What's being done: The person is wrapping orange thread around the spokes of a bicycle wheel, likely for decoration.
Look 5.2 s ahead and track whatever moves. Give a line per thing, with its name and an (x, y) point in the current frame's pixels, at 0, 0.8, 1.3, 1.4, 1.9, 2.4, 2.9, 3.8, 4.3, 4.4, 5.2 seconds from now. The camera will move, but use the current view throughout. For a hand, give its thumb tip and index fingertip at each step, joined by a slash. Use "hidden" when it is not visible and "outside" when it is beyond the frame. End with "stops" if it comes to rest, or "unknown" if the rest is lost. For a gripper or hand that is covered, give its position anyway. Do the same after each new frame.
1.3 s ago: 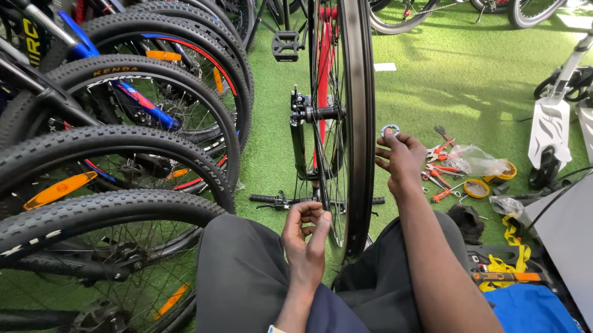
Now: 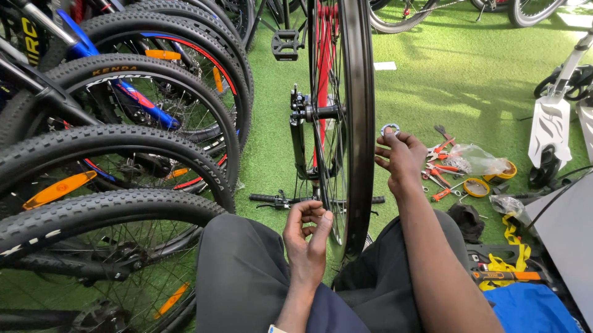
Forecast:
left hand: (328, 215)/(322, 206) (329, 215)/(323, 207) (328, 214)/(323, 207) (329, 215)/(323, 207) (328, 215)/(323, 207) (331, 214)/(323, 206) (337, 216)/(330, 209) (324, 224)/(324, 216) (327, 217)/(333, 219) (320, 212)/(330, 219) (328, 212)/(323, 212)

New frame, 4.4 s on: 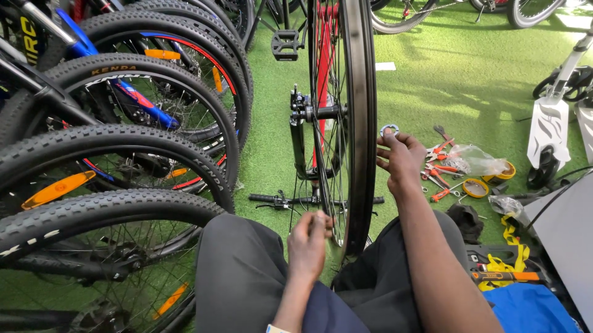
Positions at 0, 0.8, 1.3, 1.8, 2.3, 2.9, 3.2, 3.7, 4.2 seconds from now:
left hand: (320, 212)/(330, 219) (327, 212)/(323, 212) (324, 211)/(321, 210) (329, 213)/(319, 203) (334, 217)/(338, 222) (323, 225)/(319, 214) (323, 221)/(319, 212) (321, 215)/(325, 210) (314, 208)/(327, 215)

